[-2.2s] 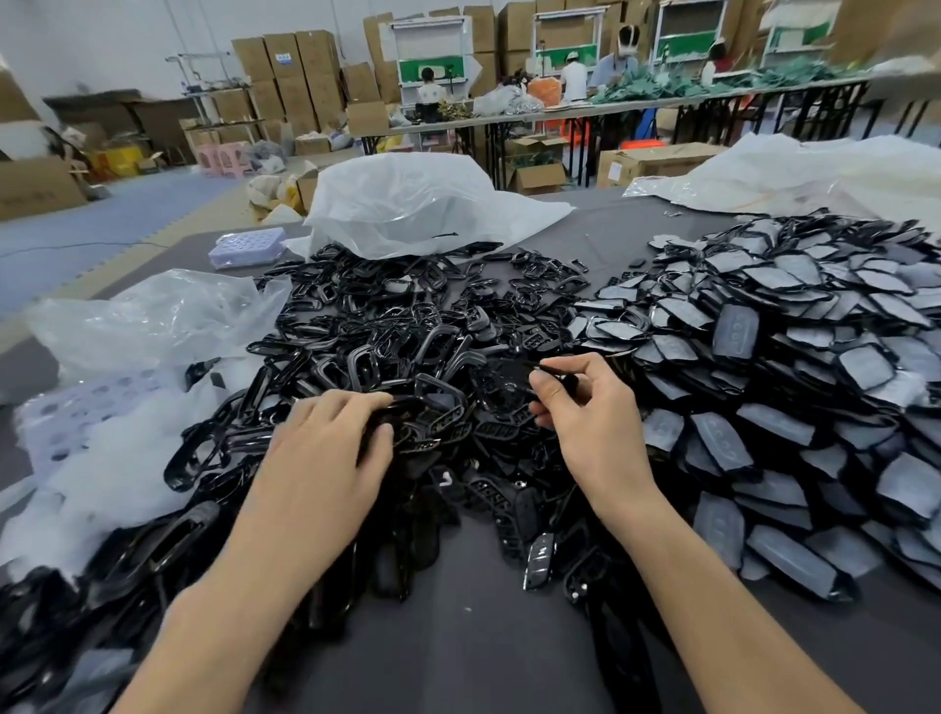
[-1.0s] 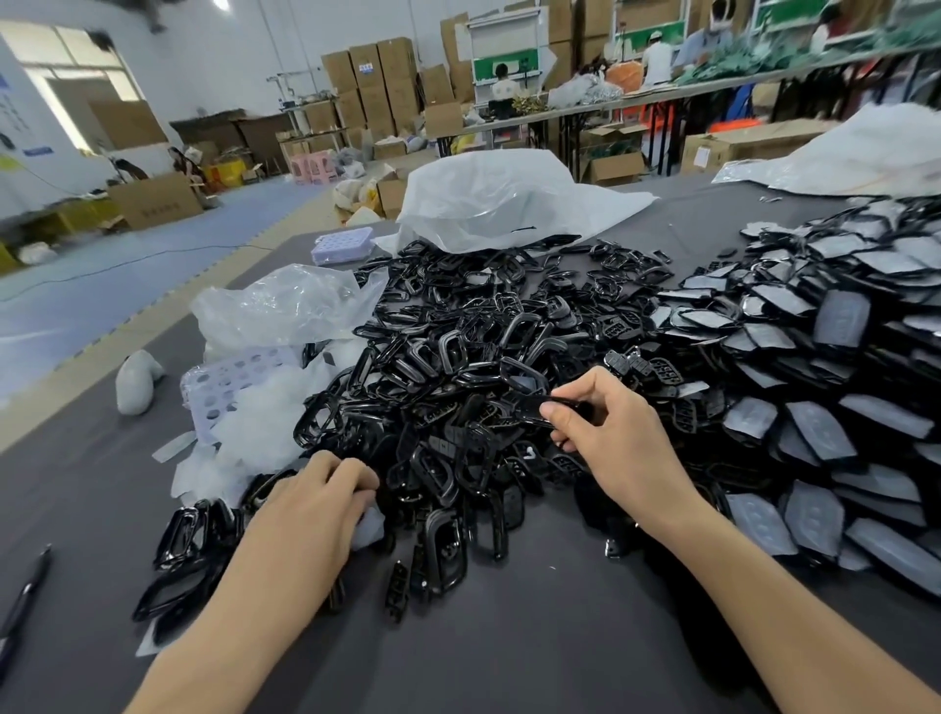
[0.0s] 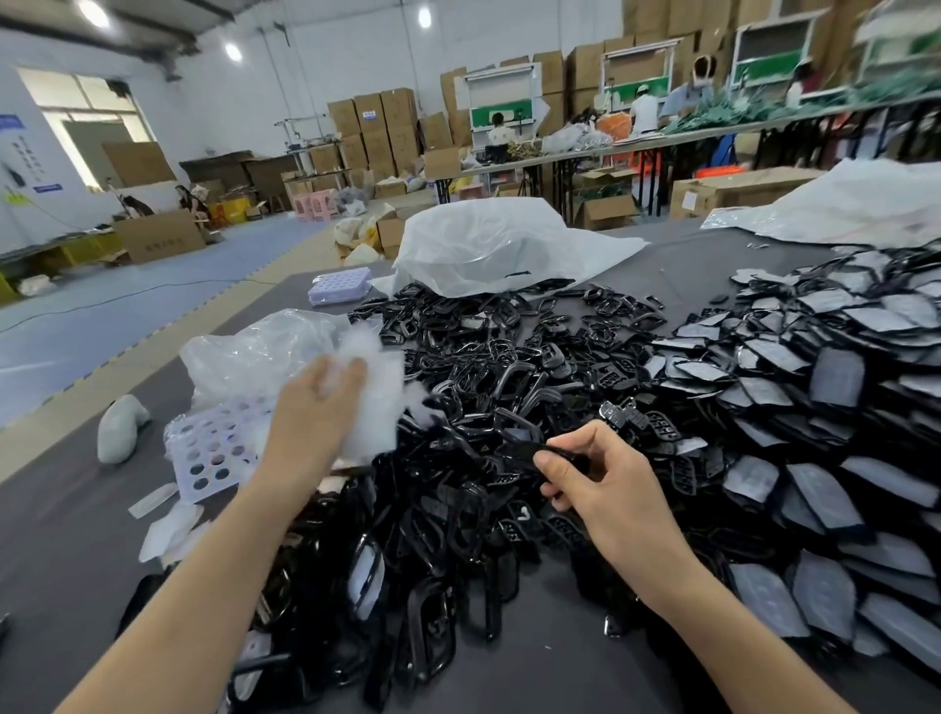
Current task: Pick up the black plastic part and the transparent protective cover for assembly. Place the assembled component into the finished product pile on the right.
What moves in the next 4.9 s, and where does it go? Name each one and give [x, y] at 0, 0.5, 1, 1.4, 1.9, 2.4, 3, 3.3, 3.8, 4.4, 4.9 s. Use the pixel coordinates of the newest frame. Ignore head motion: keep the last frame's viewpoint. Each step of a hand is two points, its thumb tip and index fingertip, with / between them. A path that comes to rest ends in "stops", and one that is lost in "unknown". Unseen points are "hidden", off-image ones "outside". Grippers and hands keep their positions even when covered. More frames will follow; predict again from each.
black key fob shell: [547, 458] [555, 458] [560, 454] [583, 414] [585, 421] [568, 434] [554, 440] [554, 439] [560, 437] [581, 452] [585, 466]
bunch of translucent covers: [365, 395] [393, 446] stops
translucent protective cover: hidden hidden [509, 662] [535, 470] [553, 453] [560, 459] [548, 441] [550, 440] [557, 440] [575, 455] [582, 468]
left hand: [360, 361]/[340, 355] [377, 362]/[386, 372] [526, 681]/[532, 606] [539, 451]/[548, 466] [534, 453]/[563, 420] [537, 444]/[550, 436] [529, 434]/[536, 419] [533, 439]/[540, 422] [539, 444]/[541, 429] [557, 451]/[573, 426] [550, 451]/[582, 427]
right hand: [536, 457]/[547, 454] [541, 452]/[549, 448] [547, 448]/[555, 442] [593, 415]/[598, 409] [598, 422]/[597, 411] [570, 440]/[565, 423] [563, 432]/[556, 422] [557, 434]/[553, 422] [567, 429]/[554, 419] [559, 442]/[557, 435] [557, 446]/[570, 450]

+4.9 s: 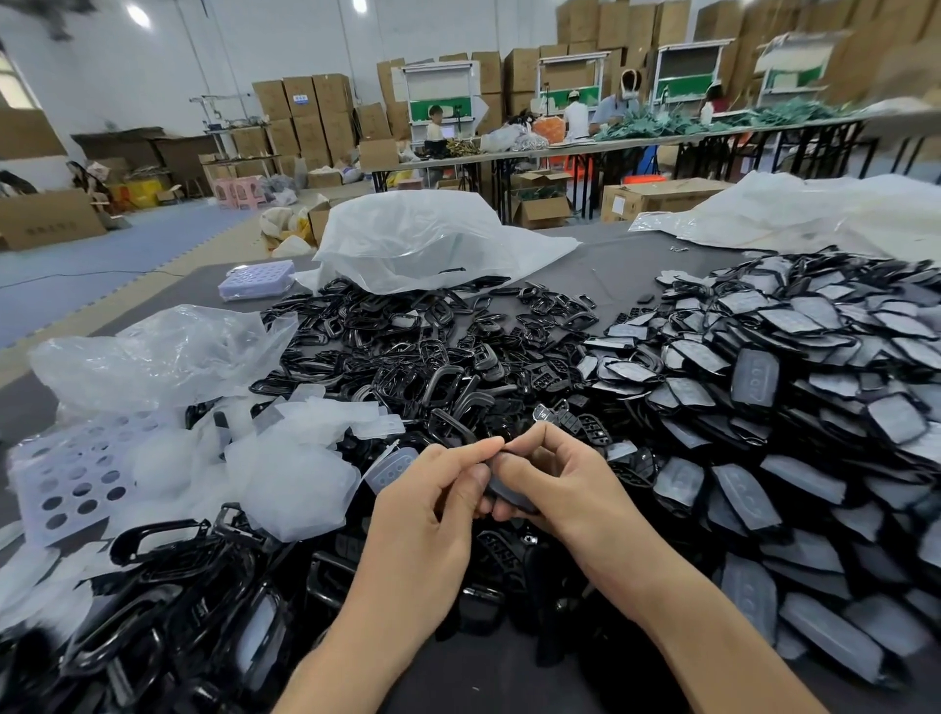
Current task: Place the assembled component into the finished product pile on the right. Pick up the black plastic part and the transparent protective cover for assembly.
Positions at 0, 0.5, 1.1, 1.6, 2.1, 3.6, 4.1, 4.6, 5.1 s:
black key fob shell: [513, 481] [536, 461] [522, 428] hidden hidden hidden hidden hidden hidden
translucent protective cover: [510, 484] [533, 464] [522, 429] hidden hidden hidden hidden hidden hidden
black key fob shell: hidden hidden hidden hidden [496, 431] [572, 417] [553, 421] [519, 434] [504, 438]
left hand: [477, 466]/[510, 440] [545, 541]/[584, 531] [482, 419]/[490, 406] [439, 529]/[435, 481] [432, 444]/[432, 413] [440, 437]/[451, 426] [475, 459]/[474, 450] [488, 428]/[485, 423] [483, 436]/[499, 413]
right hand: [483, 460]/[497, 465] [515, 440]/[550, 453] [544, 442]/[524, 402] [577, 380]/[590, 335] [497, 431]/[504, 420] [584, 385]/[580, 363] [562, 402]/[535, 399] [532, 412]/[504, 409] [529, 404]/[484, 423]

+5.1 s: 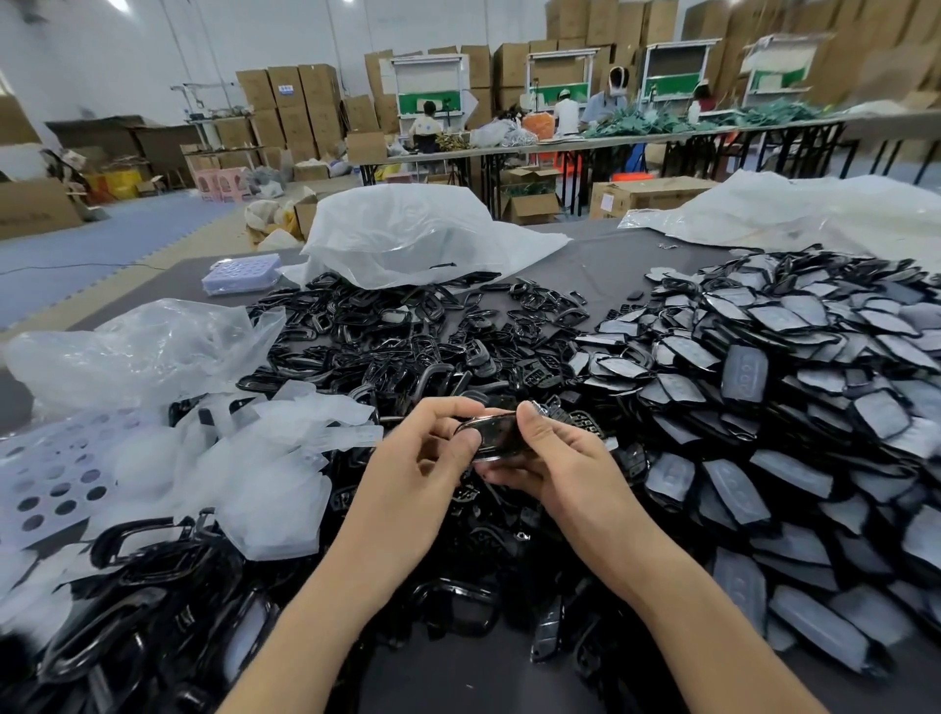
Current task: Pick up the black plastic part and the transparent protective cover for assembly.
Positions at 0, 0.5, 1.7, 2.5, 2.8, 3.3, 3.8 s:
black key fob shell: [497, 434] [494, 431] [476, 452] [511, 429] [532, 413] [516, 421] [491, 441]
black button insert: [491, 434] [489, 431] [470, 452] [503, 429] [523, 413] [507, 421] hidden
translucent protective cover: hidden hidden hidden hidden [453, 447] [498, 463] [482, 455]
left hand: [475, 433]/[492, 409] [462, 419]/[465, 414] [453, 455]/[468, 426] [387, 464]/[378, 468] [470, 437]/[476, 428] [475, 460]/[516, 441] [462, 448]/[468, 435]
right hand: [521, 401]/[476, 420] [522, 407]/[486, 414] [469, 451]/[466, 446] [514, 419]/[509, 417] [535, 405]/[527, 401] [519, 422]/[512, 404] [493, 429]/[474, 420]

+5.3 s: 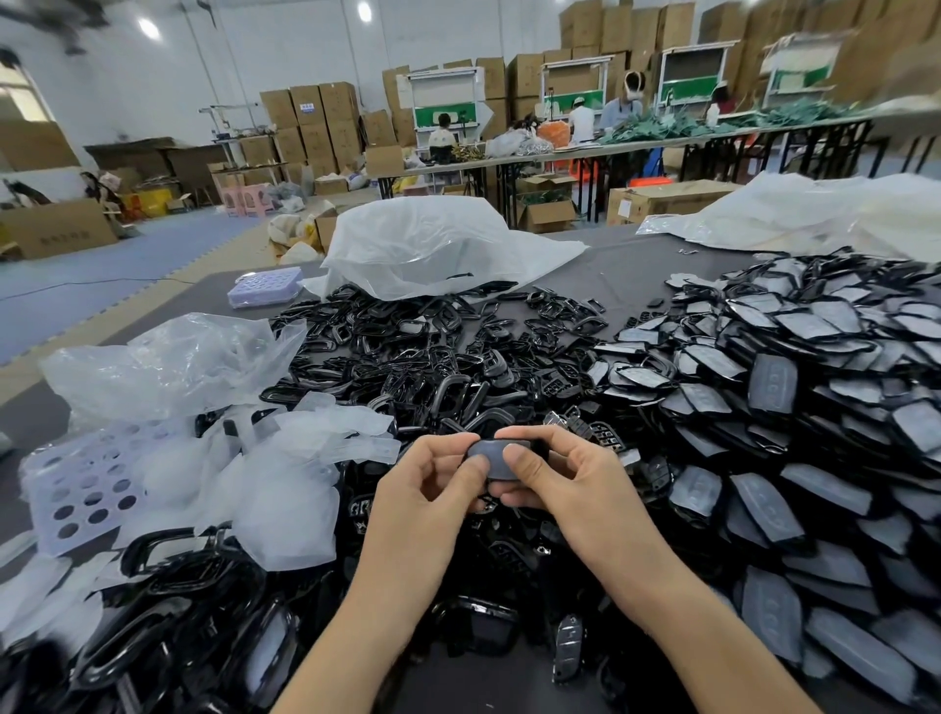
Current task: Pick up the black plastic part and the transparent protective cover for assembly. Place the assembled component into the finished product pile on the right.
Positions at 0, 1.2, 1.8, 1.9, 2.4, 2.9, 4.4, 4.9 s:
black key fob shell: [503, 458] [511, 455] [527, 470] [534, 471] [553, 458] [506, 471] hidden hidden
translucent protective cover: [498, 459] [507, 458] [524, 473] [531, 474] [551, 461] [506, 473] hidden hidden
black key fob shell: hidden hidden hidden hidden hidden hidden [526, 431] [546, 411]
left hand: [481, 463]/[482, 447] [487, 460]/[494, 453] [489, 458]/[516, 436] [498, 469]/[520, 450] [516, 497]/[555, 466] [472, 455]/[483, 456] [517, 450]/[531, 416] [424, 368]/[416, 343]
right hand: [508, 450]/[495, 437] [514, 440]/[502, 437] [504, 453]/[522, 458] [514, 449]/[536, 460] [536, 437]/[563, 450] [513, 480]/[500, 455] [540, 423]/[530, 401] [580, 403]/[556, 408]

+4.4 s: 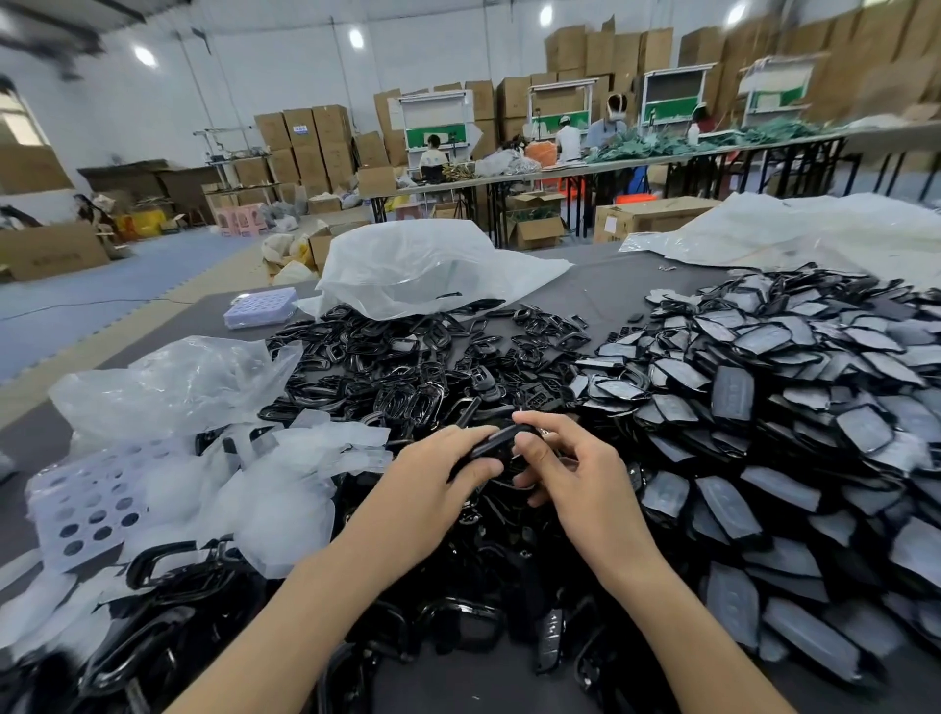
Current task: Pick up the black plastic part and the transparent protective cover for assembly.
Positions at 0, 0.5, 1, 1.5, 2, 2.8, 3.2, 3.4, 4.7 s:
black key fob shell: [507, 442] [524, 422] [542, 439] [537, 434] [533, 438] [528, 438] [532, 445] stops
black button insert: hidden hidden hidden hidden hidden hidden hidden [476, 520] [477, 447]
left hand: [500, 460]/[512, 427] [413, 384]/[405, 361] [424, 456]/[433, 439] [420, 477]/[443, 492] [462, 474]/[463, 466] [403, 444]/[412, 429] [493, 526]/[490, 480] [474, 530]/[471, 503] [462, 441]/[476, 427]
right hand: [519, 434]/[510, 413] [555, 415]/[534, 419] [552, 428]/[550, 410] [550, 424]/[548, 413] [550, 426]/[548, 411] [547, 425]/[545, 408] [551, 427]/[547, 411] [544, 430]/[541, 415] [536, 434]/[538, 420]

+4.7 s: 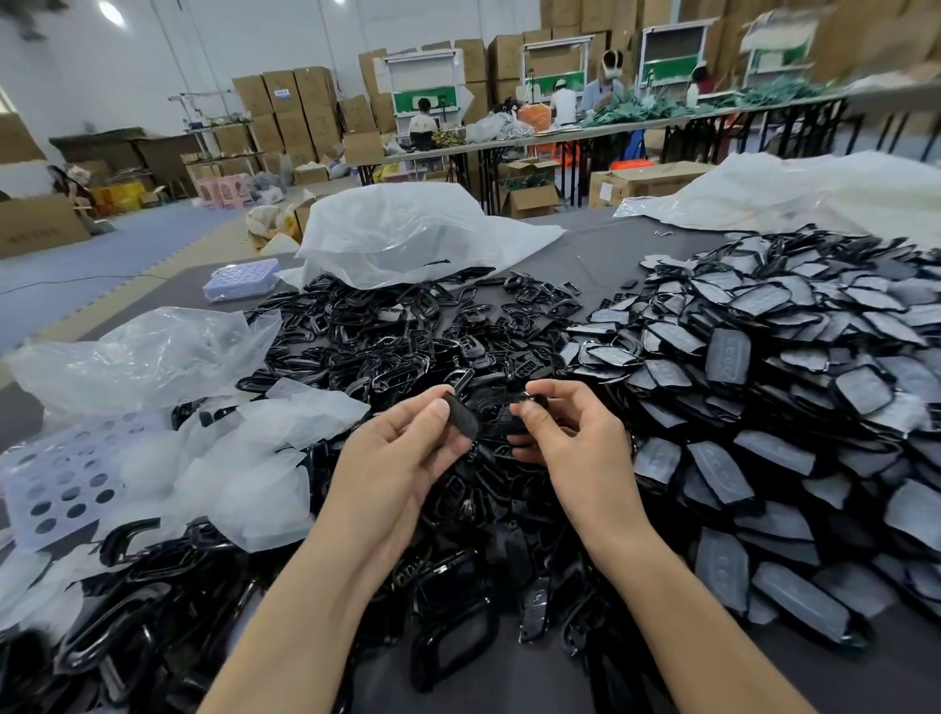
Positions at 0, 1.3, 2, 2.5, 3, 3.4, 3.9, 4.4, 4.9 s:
black key fob shell: [515, 415] [496, 413] [490, 417] [473, 423] [460, 438] [457, 439] [465, 447] [482, 433] [485, 421]
black button insert: [460, 417] [449, 419] [441, 437] [455, 421] [458, 433] [457, 435] [462, 444] [476, 433] [479, 421]
left hand: [445, 410]/[459, 395] [441, 429]/[453, 394] [427, 437]/[450, 406] [437, 429]/[443, 424] [455, 454]/[466, 419] [461, 436]/[462, 409] [453, 448]/[471, 434] [279, 386]/[281, 373] [259, 365]/[274, 374]
right hand: [522, 402]/[525, 388] [516, 409]/[518, 400] [508, 415]/[513, 408] [486, 421]/[487, 413] [475, 425]/[468, 410] [481, 423]/[470, 405] [463, 443]/[462, 424] [492, 425]/[491, 419] [497, 418]/[496, 411]

